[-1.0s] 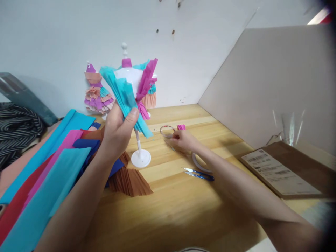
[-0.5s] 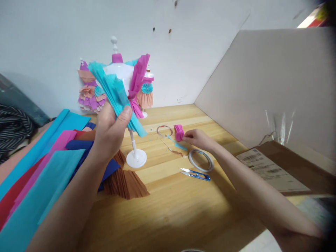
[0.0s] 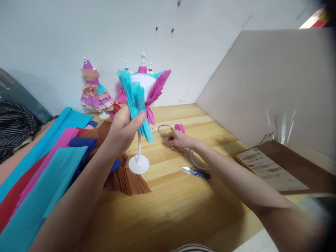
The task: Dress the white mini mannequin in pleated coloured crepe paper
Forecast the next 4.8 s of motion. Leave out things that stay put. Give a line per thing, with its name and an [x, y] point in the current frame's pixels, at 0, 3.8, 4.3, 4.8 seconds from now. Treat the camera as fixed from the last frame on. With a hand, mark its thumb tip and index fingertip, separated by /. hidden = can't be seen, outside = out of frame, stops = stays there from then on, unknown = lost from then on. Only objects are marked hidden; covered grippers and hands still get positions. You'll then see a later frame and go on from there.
white mini mannequin with turquoise and magenta pleated paper: [141, 99] hidden [95, 80] [96, 79]
small magenta pleated paper bundle: [180, 128] [180, 131] [184, 134] [197, 131]
right hand: [166, 144]/[169, 146] [186, 131]/[182, 130] [186, 133]/[185, 134] [200, 135]/[199, 138]

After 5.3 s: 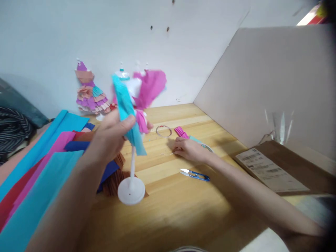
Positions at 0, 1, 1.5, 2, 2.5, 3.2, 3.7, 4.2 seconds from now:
white mini mannequin with turquoise and magenta pleated paper: [136, 109] [163, 128] [167, 129] [171, 127] [167, 127] [171, 128] [176, 128] [176, 129]
thin silver twist tie: [171, 152] [169, 134] hidden hidden hidden hidden hidden hidden
left hand: [140, 118]/[144, 123] [164, 137]/[166, 135] [155, 143]/[162, 131] [160, 143]/[161, 118] [158, 141]/[163, 130] [159, 143]/[167, 127] [163, 142]/[172, 128] [166, 141]/[167, 125]
right hand: [177, 152]/[175, 154] [168, 145]/[164, 140] [158, 144]/[158, 137] [160, 139]/[160, 137] [160, 143]/[162, 139] [162, 142]/[163, 134] [163, 143]/[162, 129] [164, 144]/[162, 128]

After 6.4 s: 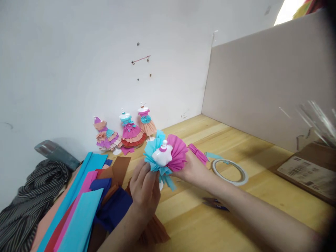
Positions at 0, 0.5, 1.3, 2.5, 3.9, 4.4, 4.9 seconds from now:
white mini mannequin with turquoise and magenta pleated paper: [163, 157] [163, 156] [161, 154] [159, 157] [164, 187] [161, 164] [163, 157]
left hand: [156, 172]/[162, 176] [158, 173]/[165, 171] [162, 168]/[159, 168] [160, 167]/[157, 159] [163, 175]/[158, 168] [161, 174]/[162, 161] [156, 170]/[166, 169]
right hand: [157, 171]/[158, 166] [157, 168]/[167, 170] [158, 168]/[172, 162] [157, 169]/[167, 168] unknown

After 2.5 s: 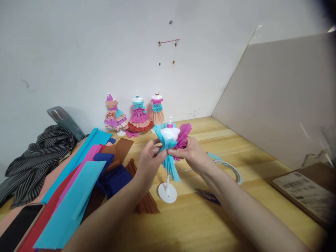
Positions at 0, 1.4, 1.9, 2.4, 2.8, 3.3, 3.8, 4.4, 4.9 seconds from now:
white mini mannequin with turquoise and magenta pleated paper: [170, 141] [167, 168] [169, 149] [173, 143] [173, 140] [172, 141] [173, 141] [172, 140] [166, 140]
left hand: [170, 149]/[166, 143] [169, 158]/[165, 151] [168, 156]/[170, 147] [164, 152]/[173, 153] [164, 148]/[174, 152] [171, 155]/[171, 156] [170, 155]/[171, 158] [168, 154]/[168, 157] [164, 150]/[164, 154]

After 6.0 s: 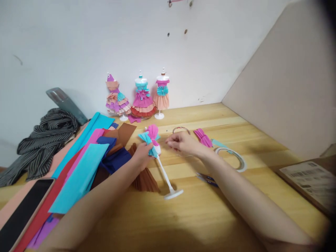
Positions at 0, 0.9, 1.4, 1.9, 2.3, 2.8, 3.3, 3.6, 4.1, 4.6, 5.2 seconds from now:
white mini mannequin with turquoise and magenta pleated paper: [153, 143] [157, 148] [159, 146] [169, 145] [167, 138] [171, 140] [175, 143] [173, 143] [176, 145] [178, 144] [172, 143]
thin silver twist tie: [164, 143] hidden hidden [183, 145] [182, 140] hidden hidden hidden hidden hidden [187, 150]
left hand: [157, 142]/[157, 145] [160, 150]/[159, 152] [160, 147]/[160, 150] [166, 149]/[168, 149] [165, 144]/[174, 142] [168, 145]/[173, 152] [170, 148]/[175, 151] [169, 148]/[174, 151] [172, 149]/[176, 152] [174, 149]/[176, 150] [171, 147]/[172, 148]
right hand: [169, 144]/[173, 148] [163, 147]/[168, 152] [183, 155]/[182, 157] [186, 146]/[190, 150] [182, 145]/[185, 146] [183, 146]/[186, 145] [179, 149]/[179, 146] [181, 150]/[181, 148] [179, 149]/[179, 148] [188, 144]/[183, 146] [192, 154]/[192, 157]

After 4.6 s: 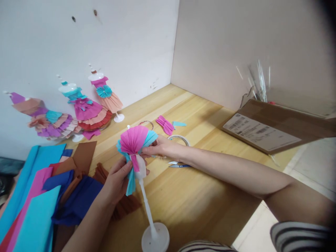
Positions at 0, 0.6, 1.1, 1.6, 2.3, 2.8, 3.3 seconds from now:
white mini mannequin with turquoise and magenta pleated paper: [135, 153] [132, 152] [130, 152] [128, 151] [129, 151] [128, 152] [126, 153]
small brown paper scrap: hidden [162, 155] [161, 146] [177, 126] [181, 121] [191, 124] [196, 130]
left hand: [133, 161]/[138, 158] [130, 160]/[135, 157] [127, 160]/[133, 158] [126, 159]/[130, 157] [126, 160]/[131, 156] [126, 160]/[131, 158] [123, 162]/[129, 160]
right hand: [141, 152]/[141, 152] [158, 151]/[158, 154] [163, 140]/[165, 143] [183, 120]/[183, 123] [183, 121]/[189, 123] [180, 125]/[182, 126] [159, 152]/[153, 150]

